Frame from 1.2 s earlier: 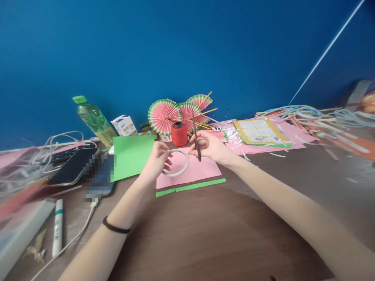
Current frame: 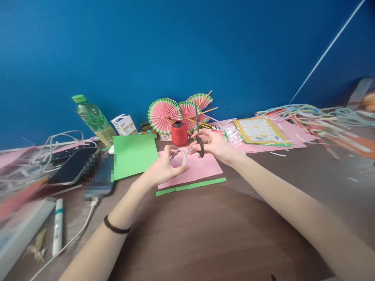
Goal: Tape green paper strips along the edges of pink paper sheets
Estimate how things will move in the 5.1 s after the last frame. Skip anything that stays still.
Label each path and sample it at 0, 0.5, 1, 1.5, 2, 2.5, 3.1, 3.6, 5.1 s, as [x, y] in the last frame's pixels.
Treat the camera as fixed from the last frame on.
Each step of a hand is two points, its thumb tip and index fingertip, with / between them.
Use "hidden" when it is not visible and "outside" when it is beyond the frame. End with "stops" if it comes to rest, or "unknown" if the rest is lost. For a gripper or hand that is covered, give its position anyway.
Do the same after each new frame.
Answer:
white tape roll: [178, 160] [179, 160] [182, 162] [172, 167] [172, 167] [172, 167] [171, 168] [171, 168] [167, 168]
black scissors: [199, 136] [202, 133] [202, 134] [209, 139] [206, 155] [204, 158] [204, 157] [204, 156] [203, 149]
left hand: [188, 167]/[179, 151] [188, 165]/[188, 150] [186, 166]/[193, 158] [182, 157]/[184, 142] [182, 157]/[181, 143] [184, 159]/[183, 143] [184, 159]/[184, 143] [184, 160]/[184, 143] [180, 161]/[178, 136]
right hand: [192, 149]/[194, 138] [194, 144]/[197, 134] [194, 144]/[197, 135] [202, 141]/[198, 139] [207, 162]/[199, 162] [206, 166]/[198, 165] [205, 164]/[199, 166] [206, 164]/[201, 166] [205, 157]/[201, 159]

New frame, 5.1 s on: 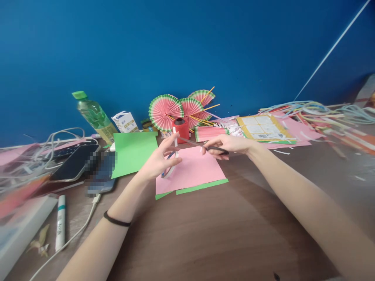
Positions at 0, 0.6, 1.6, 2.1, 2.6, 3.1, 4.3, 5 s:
black scissors: [205, 146] [216, 150] [221, 146] stops
short green paper strip: [163, 195] [163, 195] [161, 196] [168, 194] [170, 202] [171, 202] [186, 171] [187, 173]
piece of white tape: [175, 134] [179, 145] [190, 174] [191, 172] [190, 173] [190, 171] [190, 172] [190, 167]
left hand: [182, 158]/[180, 133] [177, 158]/[181, 153] [169, 195]/[167, 185] [168, 192]/[165, 188] [161, 205]/[165, 201] [166, 204]/[169, 204] [190, 166]/[191, 162] [191, 167]/[193, 163]
right hand: [207, 154]/[203, 157] [218, 151]/[218, 153] [192, 178]/[195, 171] [193, 175]/[195, 169] [193, 175]/[196, 169] [193, 174]/[196, 169] [192, 170]/[196, 167] [192, 163]/[197, 161]

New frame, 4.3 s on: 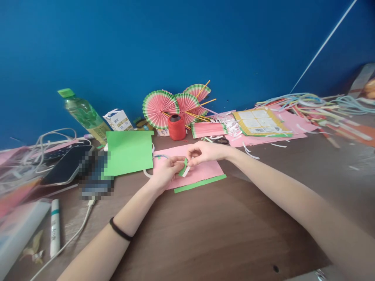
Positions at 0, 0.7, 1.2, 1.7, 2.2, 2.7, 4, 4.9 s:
left hand: [186, 163]/[188, 160] [188, 164]/[190, 161] [189, 164]/[191, 160] [189, 165]/[191, 161] [187, 165]/[190, 160] [190, 175]/[190, 160] [189, 172]/[192, 162] [191, 172]/[191, 162]

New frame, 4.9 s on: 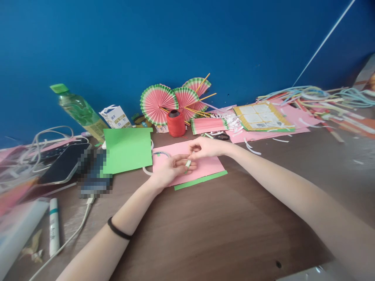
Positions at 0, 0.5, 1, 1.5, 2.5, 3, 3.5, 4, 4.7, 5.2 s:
short green paper strip: [187, 165] [188, 165] [187, 165] [188, 165] [185, 170] [171, 160] [171, 160] [168, 150] [173, 154] [176, 157]
long green paper strip: [201, 180] [201, 180] [201, 180] [201, 180] [201, 180] [179, 188] [181, 174] [182, 161] [183, 157] [184, 153]
piece of white tape: [189, 163] [189, 161] [189, 161] [189, 161] [187, 167] [173, 153] [174, 152] [169, 147] [175, 152] [178, 156]
left hand: [191, 169]/[191, 159] [191, 170]/[192, 159] [191, 170]/[192, 159] [191, 172]/[194, 161] [191, 162]/[188, 164] [175, 155]/[174, 155] [175, 154]/[175, 157] [169, 152]/[169, 153] [172, 154]/[179, 155] [178, 159]/[178, 159]
right hand: [190, 160]/[195, 157] [192, 156]/[194, 156] [191, 155]/[196, 155] [193, 154]/[193, 157] [187, 156]/[190, 158] [182, 192]/[181, 186] [182, 186]/[182, 190] [184, 162]/[182, 162] [191, 145]/[179, 146] [187, 154]/[181, 152]

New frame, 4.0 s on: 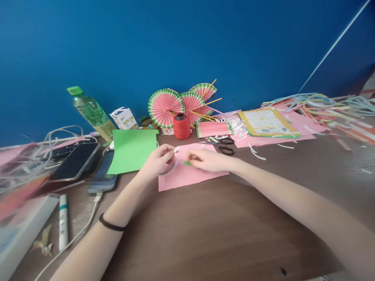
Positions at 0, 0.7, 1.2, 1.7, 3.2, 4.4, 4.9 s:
short green paper strip: [175, 151] [180, 156] [183, 159] [185, 161] [186, 162] [178, 165] [181, 166]
long green paper strip: [188, 163] [190, 159] [191, 155] [198, 154] [198, 155] [193, 158] [195, 156]
piece of white tape: [176, 149] [181, 154] [184, 158] hidden hidden hidden [182, 165]
left hand: [176, 153]/[176, 154] [179, 155]/[184, 156] [184, 160]/[184, 161] [186, 160]/[188, 164] [186, 160]/[189, 164] [181, 161]/[178, 169] [174, 171]/[173, 167]
right hand: [190, 163]/[187, 164] [197, 148]/[186, 148] [193, 156]/[187, 154] [190, 159]/[189, 156] [189, 160]/[188, 159] [199, 157]/[197, 160] [205, 150]/[195, 153]

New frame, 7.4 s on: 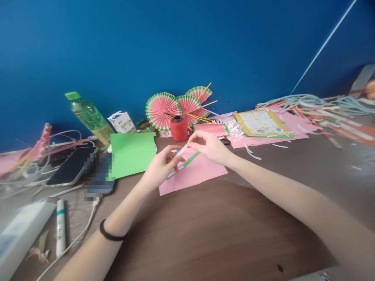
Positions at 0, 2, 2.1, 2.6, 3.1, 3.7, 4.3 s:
white tape roll: [175, 158] [170, 154] [169, 154] [172, 156] [174, 159] [174, 160] [168, 153]
black scissors: [224, 142] hidden [222, 123] [205, 148] [206, 150] [205, 149] [219, 138]
left hand: [181, 157]/[183, 152] [175, 148]/[173, 143] [175, 148]/[173, 144] [178, 153]/[176, 143] [180, 154]/[177, 143] [182, 156]/[179, 143] [174, 160]/[168, 134]

